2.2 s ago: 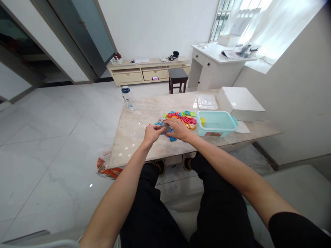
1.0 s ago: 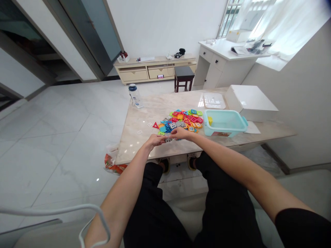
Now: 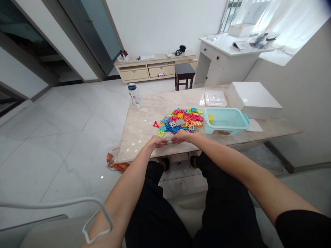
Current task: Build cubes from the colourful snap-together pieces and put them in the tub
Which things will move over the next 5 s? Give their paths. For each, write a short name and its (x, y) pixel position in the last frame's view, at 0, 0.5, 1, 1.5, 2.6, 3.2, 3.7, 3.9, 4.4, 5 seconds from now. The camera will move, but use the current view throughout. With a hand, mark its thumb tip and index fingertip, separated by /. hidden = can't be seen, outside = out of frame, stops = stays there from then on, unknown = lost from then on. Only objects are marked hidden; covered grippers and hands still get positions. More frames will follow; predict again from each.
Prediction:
grey square snap piece: (172, 124) (172, 124) (172, 124) (172, 124) (172, 124) (170, 125) (167, 127) (167, 126) (175, 130) (173, 138)
left hand: (172, 141)/(167, 141) (172, 142)/(167, 142) (172, 142)/(167, 142) (173, 142)/(167, 142) (167, 131)/(162, 132) (155, 135)/(154, 136) (164, 123)/(164, 127) (171, 125)/(168, 128) (178, 128)/(175, 130) (159, 128)/(159, 127)
right hand: (169, 141)/(172, 140) (171, 143)/(174, 140) (171, 142)/(174, 140) (172, 143)/(174, 141) (187, 120)/(186, 119) (174, 125)/(171, 125) (168, 130)/(165, 124) (167, 131)/(163, 127) (174, 133)/(174, 130) (175, 142)/(175, 139)

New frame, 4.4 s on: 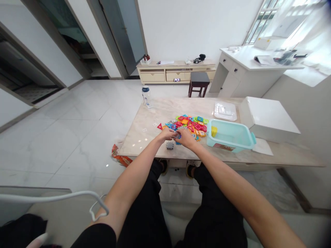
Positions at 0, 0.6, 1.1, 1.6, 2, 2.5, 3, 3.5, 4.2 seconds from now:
grey square snap piece: (175, 135) (174, 143) (171, 144) hidden hidden hidden hidden hidden hidden
grey square snap piece: hidden (181, 129) (181, 129) (181, 129) (181, 130) (179, 130) (177, 131) (173, 138) (169, 139)
left hand: (179, 134)/(176, 135) (162, 131)/(162, 130) (161, 132)/(161, 132) (162, 132)/(162, 132) (161, 134)/(162, 134) (171, 130)/(170, 130) (179, 131)/(174, 133) (165, 132)/(164, 132) (161, 134)/(161, 136)
right hand: (175, 138)/(176, 135) (174, 147)/(175, 144) (171, 149)/(172, 145) (184, 129)/(184, 126) (184, 133)/(180, 126) (179, 133)/(176, 127) (174, 135)/(175, 129) (173, 143)/(174, 137) (169, 143)/(170, 138)

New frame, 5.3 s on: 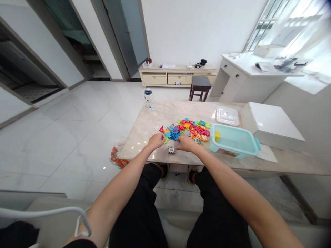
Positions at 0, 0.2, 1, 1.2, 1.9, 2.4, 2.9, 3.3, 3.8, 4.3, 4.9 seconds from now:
grey square snap piece: (187, 133) (187, 133) (187, 133) (187, 133) (187, 133) (187, 133) (187, 133) (183, 131) (176, 137) (178, 142) (172, 147)
left hand: (164, 139)/(164, 141) (164, 139)/(165, 141) (165, 138)/(165, 140) (163, 138)/(163, 140) (162, 138)/(163, 140) (161, 138)/(162, 140) (164, 139)/(164, 140) (167, 134)/(166, 136) (179, 134)/(173, 138) (165, 136)/(165, 136) (162, 136)/(162, 137)
right hand: (176, 148)/(177, 142) (176, 149)/(178, 143) (174, 153)/(176, 147) (172, 152)/(173, 145) (174, 152)/(175, 146) (172, 154)/(173, 146) (188, 136)/(188, 132) (184, 133)/(184, 125) (174, 141)/(174, 132) (176, 145)/(178, 141) (170, 152)/(174, 146)

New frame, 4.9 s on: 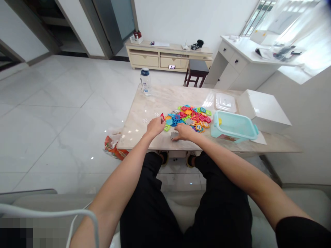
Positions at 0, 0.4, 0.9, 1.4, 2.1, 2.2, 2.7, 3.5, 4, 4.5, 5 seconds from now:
stack of grey square snap pieces: (174, 137) (174, 137) (174, 137) (174, 137) (174, 137) (174, 137) (174, 137) (178, 125) (188, 122) (196, 123) (197, 124)
grey square snap piece: (189, 122) (189, 122) (189, 122) (184, 122) (178, 130) (177, 132) hidden hidden hidden hidden hidden
left hand: (165, 123)/(164, 124) (167, 123)/(167, 121) (168, 124)/(168, 124) (178, 117)/(176, 120) (171, 120)/(169, 122) (167, 122)/(166, 122) (164, 122)/(164, 123) (164, 120)/(164, 117) (197, 131)/(193, 113) (205, 130)/(201, 118) (203, 130)/(201, 117)
right hand: (173, 139)/(176, 133) (190, 123)/(193, 119) (188, 125)/(190, 118) (185, 119)/(183, 118) (176, 134)/(178, 128) (175, 137)/(178, 131) (174, 141)/(174, 133) (175, 131)/(179, 130) (185, 119)/(183, 121) unknown

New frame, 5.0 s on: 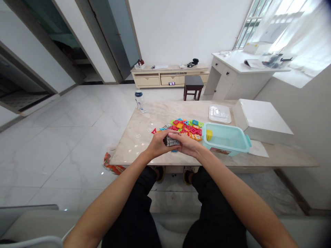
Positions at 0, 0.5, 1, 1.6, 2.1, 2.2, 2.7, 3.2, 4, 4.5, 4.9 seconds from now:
stack of grey square snap pieces: (173, 141) (168, 138) (172, 140) (174, 140) (173, 143) (173, 143) (171, 143) (176, 138) (171, 141) (167, 143) (165, 139)
left hand: (180, 146)/(178, 134) (177, 146)/(173, 131) (181, 151)/(178, 131) (182, 150)/(180, 133) (181, 150)/(178, 136) (182, 151)/(180, 136) (179, 151)/(177, 137) (183, 147)/(180, 133) (178, 149)/(177, 136) (174, 150)/(173, 137) (173, 148)/(168, 134)
right hand: (170, 134)/(167, 135) (173, 129)/(170, 135) (169, 141)/(167, 140) (167, 142)/(165, 139) (170, 136)/(167, 136) (169, 138)/(167, 136) (166, 143)/(164, 140) (173, 134)/(170, 135) (170, 142)/(167, 140) (161, 142)/(160, 140) (163, 134)/(160, 136)

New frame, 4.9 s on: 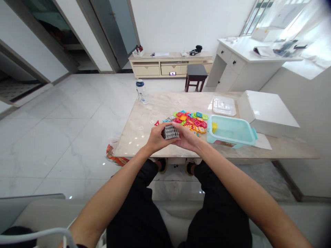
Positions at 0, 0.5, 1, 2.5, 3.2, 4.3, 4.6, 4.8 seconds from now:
stack of grey square snap pieces: (171, 132) (174, 136) (177, 137) (175, 139) (177, 139) stops
left hand: (180, 140)/(175, 126) (183, 144)/(180, 129) (185, 146)/(184, 128) (181, 143)/(182, 131) (185, 147)/(185, 131) stops
right hand: (171, 126)/(166, 128) (170, 134)/(166, 132) (171, 138)/(167, 132) (167, 144)/(166, 138) (171, 138)/(167, 135) (170, 138)/(167, 134) (171, 137)/(167, 135) (173, 135)/(167, 135)

